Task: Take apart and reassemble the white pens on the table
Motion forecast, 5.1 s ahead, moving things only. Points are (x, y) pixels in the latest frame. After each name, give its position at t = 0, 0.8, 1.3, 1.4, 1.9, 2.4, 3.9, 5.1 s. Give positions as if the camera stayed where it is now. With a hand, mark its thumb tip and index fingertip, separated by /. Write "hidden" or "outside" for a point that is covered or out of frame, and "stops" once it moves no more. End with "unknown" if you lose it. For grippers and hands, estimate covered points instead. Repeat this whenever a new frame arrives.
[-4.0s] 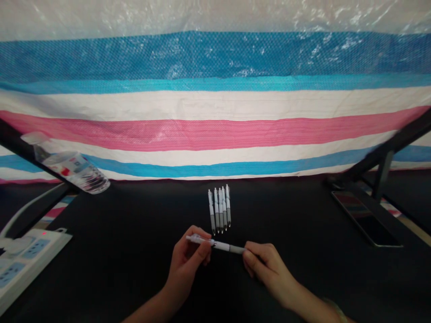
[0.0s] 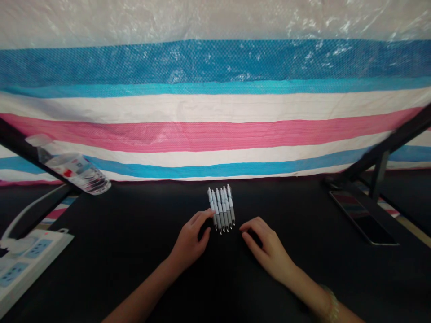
white pen with grey grip: (213, 209) (216, 208) (224, 207) (225, 207) (230, 207) (230, 206) (222, 215) (223, 227)
white pen with grey grip: (217, 211) (220, 210) (228, 209) (229, 209) (234, 209) stops
white pen with grey grip: (220, 210) (223, 209) (232, 209) (233, 209) (238, 209) stops
white pen with grey grip: (224, 210) (227, 209) (236, 209) (237, 209) (242, 209) stops
white pen with grey grip: (228, 208) (230, 207) (239, 208) (240, 208) (244, 208) stops
white pen with grey grip: (231, 205) (233, 204) (243, 206) (244, 206) (248, 206) stops
left hand: (208, 228)/(218, 213) (212, 235)/(226, 220) (213, 236)/(229, 222) (215, 239)/(230, 224) (227, 247)/(239, 225) (225, 241)/(236, 221) (222, 236)/(232, 232) (218, 226)/(211, 202)
right hand: (245, 233)/(241, 234) (244, 237)/(234, 217) (248, 232)/(239, 221) (249, 230)/(240, 220) (253, 224)/(246, 215) (255, 223)/(249, 213) (243, 243)/(234, 243) (229, 256)/(233, 272)

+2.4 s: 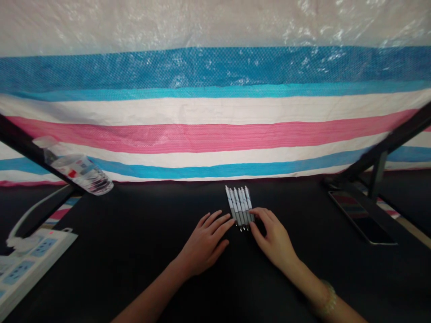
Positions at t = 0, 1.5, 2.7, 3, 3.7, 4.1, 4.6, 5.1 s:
white pen with grey grip: (230, 206) (223, 215) (223, 227) (225, 237) stops
left hand: (226, 241)/(237, 220) (222, 235)/(233, 232) (219, 226)/(212, 202) (224, 227)/(227, 219) (223, 225)/(224, 222) stops
right hand: (255, 223)/(249, 213) (243, 242)/(235, 242) (230, 254)/(233, 270) (232, 253)/(222, 272) (230, 257)/(225, 263) (230, 255)/(222, 262) (229, 261)/(224, 261) (228, 265)/(223, 262)

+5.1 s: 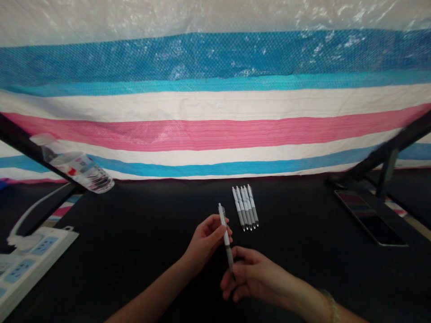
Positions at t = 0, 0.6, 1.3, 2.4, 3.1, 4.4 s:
white pen with grey grip: (226, 239) (227, 239) (219, 233) (226, 241) (227, 239) (224, 232)
left hand: (228, 226)/(228, 223) (227, 227)/(226, 225) (215, 216)/(214, 214) (228, 232)/(224, 230) (225, 228)/(225, 224) (222, 223)/(222, 222)
right hand: (231, 267)/(226, 262) (232, 270)/(234, 269) (232, 277)/(236, 275) (231, 275)/(236, 275) (235, 256)/(234, 268) (237, 248)/(234, 256)

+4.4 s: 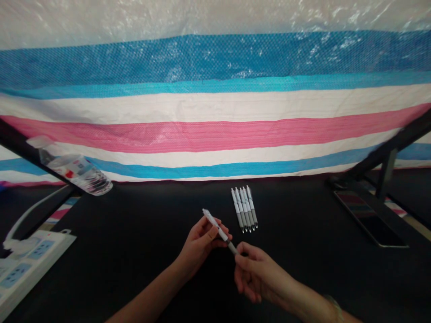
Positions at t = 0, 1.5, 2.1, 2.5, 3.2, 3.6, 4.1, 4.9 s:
white pen with grey grip: (223, 234) (222, 236) (223, 236) (223, 235) (224, 236) (224, 236) (223, 235) (228, 221)
left hand: (220, 226)/(220, 224) (220, 227)/(219, 227) (221, 230)/(219, 227) (221, 228)/(218, 227) (221, 231)/(219, 229) (221, 230)/(219, 229) (222, 229)/(222, 226) (232, 211)/(224, 189)
right hand: (235, 250)/(233, 259) (233, 256)/(237, 266) (237, 249)/(239, 273) (236, 253)/(243, 267) (240, 242)/(242, 273) (238, 254)/(243, 266) (232, 256)/(244, 273) (240, 220)/(238, 240)

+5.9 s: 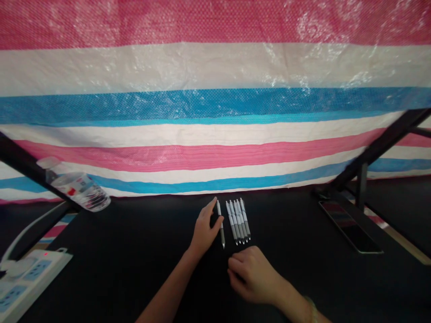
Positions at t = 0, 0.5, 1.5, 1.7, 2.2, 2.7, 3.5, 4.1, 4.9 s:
white pen with grey grip: (232, 222) (232, 222) (229, 225) (230, 226) (232, 229) (219, 230) (222, 234) (221, 239) (221, 239)
left hand: (221, 217)/(218, 199) (222, 230)/(233, 224) (222, 230)/(230, 220) (221, 229)/(230, 220) (219, 217)/(219, 209) (214, 213)/(216, 209) (220, 219)/(222, 220) stops
right hand: (231, 270)/(236, 278) (234, 246)/(229, 246) (228, 253)/(228, 256) (229, 253)/(229, 258) (250, 255)/(239, 248) (234, 253)/(231, 238) (226, 252)/(225, 270) (227, 251)/(223, 262) (226, 253)/(223, 262)

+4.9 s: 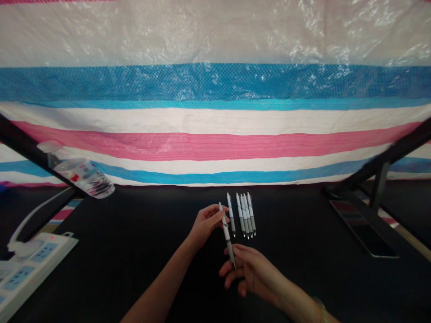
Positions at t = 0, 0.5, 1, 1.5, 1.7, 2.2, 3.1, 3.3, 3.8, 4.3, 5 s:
white pen with grey grip: (227, 234) (226, 235) (222, 232) (219, 229) (224, 232) (228, 233) (227, 229) (225, 226) stops
left hand: (227, 212)/(228, 212) (225, 210)/(227, 211) (215, 203)/(218, 202) (210, 200)/(211, 199) (219, 207)/(221, 206) (226, 213)/(226, 215) (223, 210)/(224, 210) (222, 209)/(223, 209) (222, 209)/(223, 209) (223, 210)/(225, 211) (228, 212)/(220, 196)
right hand: (231, 249)/(228, 256) (229, 257)/(231, 258) (227, 269)/(231, 266) (227, 274)/(233, 266) (227, 269)/(233, 263) (231, 253)/(237, 257) (231, 247)/(234, 256) (233, 243)/(229, 252) (234, 242)/(232, 256) (236, 245)/(236, 262) (231, 249)/(222, 260)

